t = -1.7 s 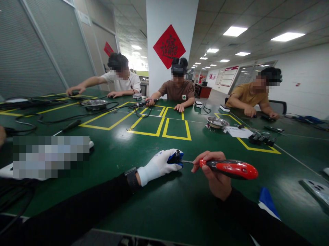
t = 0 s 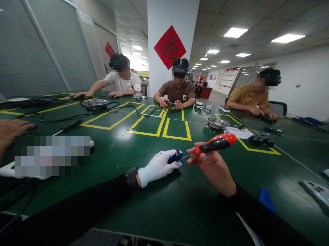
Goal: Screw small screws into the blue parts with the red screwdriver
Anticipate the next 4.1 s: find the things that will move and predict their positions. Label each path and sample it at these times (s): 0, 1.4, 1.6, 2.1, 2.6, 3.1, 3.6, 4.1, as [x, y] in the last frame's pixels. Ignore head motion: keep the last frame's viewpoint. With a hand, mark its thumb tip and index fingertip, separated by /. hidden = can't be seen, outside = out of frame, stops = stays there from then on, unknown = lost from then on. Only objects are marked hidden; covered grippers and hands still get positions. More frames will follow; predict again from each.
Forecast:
red and black screwdriver: [210, 146] [228, 145] [221, 146] [202, 147] [193, 144] [188, 147] [194, 146] [214, 145]
left hand: [181, 163]/[181, 161] [182, 167]/[181, 147] [181, 167]/[181, 144] [180, 163]/[182, 141] [153, 132]/[152, 123] [160, 141]/[158, 134] [157, 138]/[157, 134] [179, 165]/[178, 139]
right hand: [201, 156]/[197, 149] [221, 145]/[213, 143] [216, 143]/[213, 143] [203, 144]/[202, 142] [196, 144]/[199, 141] [199, 142]/[198, 143] [207, 142]/[205, 143] [226, 141]/[223, 144]

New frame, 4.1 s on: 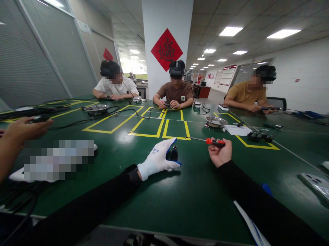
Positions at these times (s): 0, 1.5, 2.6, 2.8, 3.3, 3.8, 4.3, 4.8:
red and black screwdriver: [211, 142] [203, 147] [182, 153] [181, 153] [177, 149] stops
left hand: [179, 163]/[176, 139] [177, 157]/[178, 149] [176, 158]/[177, 151] [176, 159]/[177, 150] [177, 159]/[177, 154] stops
right hand: [223, 138]/[220, 141] [218, 143]/[214, 140] [185, 158]/[185, 157] [181, 155]/[179, 154] [179, 156]/[174, 157] [178, 157]/[177, 158] [178, 159]/[176, 158] [179, 158]/[179, 158]

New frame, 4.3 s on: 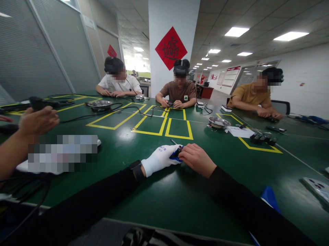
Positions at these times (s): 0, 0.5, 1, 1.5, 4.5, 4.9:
red and black screwdriver: [181, 148] [182, 149] [182, 149] [184, 150] [206, 140] [205, 136]
left hand: [180, 161]/[182, 152] [181, 161]/[181, 153] [181, 161]/[180, 153] [181, 160]/[179, 153] [162, 136]/[162, 130] unknown
right hand: [181, 158]/[180, 157] [182, 157]/[183, 157] [181, 159]/[181, 158] [182, 159]/[181, 159] [216, 134]/[213, 136] [210, 136]/[212, 133]

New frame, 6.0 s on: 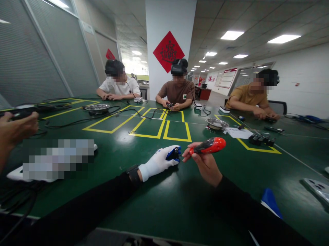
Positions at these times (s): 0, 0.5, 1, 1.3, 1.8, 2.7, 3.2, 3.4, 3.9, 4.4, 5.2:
red and black screwdriver: [203, 148] [204, 149] [205, 147] [204, 146] [207, 141] [209, 146] [206, 146] [208, 153] stops
right hand: [193, 154]/[190, 149] [194, 153]/[190, 148] [195, 151]/[191, 147] [196, 151]/[192, 145] [197, 145]/[195, 141] [194, 150]/[196, 146] [194, 151]/[194, 145] [192, 153]/[196, 151] [192, 153]/[191, 153] stops

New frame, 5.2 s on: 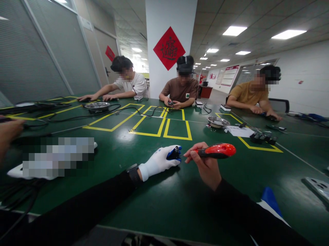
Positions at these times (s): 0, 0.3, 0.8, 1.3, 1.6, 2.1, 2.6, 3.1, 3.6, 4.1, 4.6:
red and black screwdriver: [209, 152] [208, 152] [208, 153] [210, 150] [206, 144] [204, 146] [207, 146] [215, 145] [220, 144] [217, 144] [200, 148]
small black part with metal tip: [175, 154] [175, 154] [175, 154] [176, 153] [175, 154] [175, 154] [175, 152] [175, 153] [175, 153] [157, 135] [128, 124]
left hand: [179, 162]/[181, 149] [179, 162]/[181, 148] [180, 161]/[181, 148] [181, 159]/[180, 156] [180, 159]/[180, 157] [179, 160]/[180, 154] [179, 161]/[180, 152] [179, 160]/[182, 148] [179, 162]/[178, 143] [165, 138]/[163, 134] [131, 126]/[126, 126]
right hand: [191, 152]/[191, 152] [191, 152]/[191, 152] [191, 152]/[191, 152] [191, 150]/[194, 146] [195, 149]/[195, 140] [193, 150]/[190, 143] [193, 150]/[188, 149] [202, 145]/[196, 145] [212, 141]/[205, 142] [210, 141]/[206, 142] [197, 144]/[194, 147]

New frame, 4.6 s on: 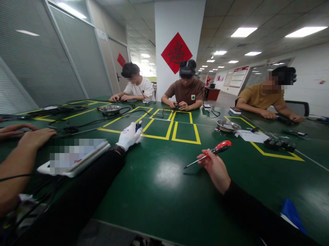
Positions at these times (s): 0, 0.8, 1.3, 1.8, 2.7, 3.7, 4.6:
small black part with metal tip: [139, 127] [137, 131] [138, 130] [138, 130] [139, 130] [160, 135] [187, 161]
left hand: [142, 129]/[137, 129] [138, 133]/[139, 129] [137, 130]/[140, 128] [139, 132]/[142, 129] [138, 131]/[142, 128] [159, 128]/[169, 134] [197, 170]/[190, 161]
right hand: [207, 149]/[204, 152] [206, 151]/[203, 153] [206, 151]/[203, 153] [206, 151]/[203, 153] [206, 150]/[203, 153] [206, 149]/[204, 152] [215, 147]/[213, 152]

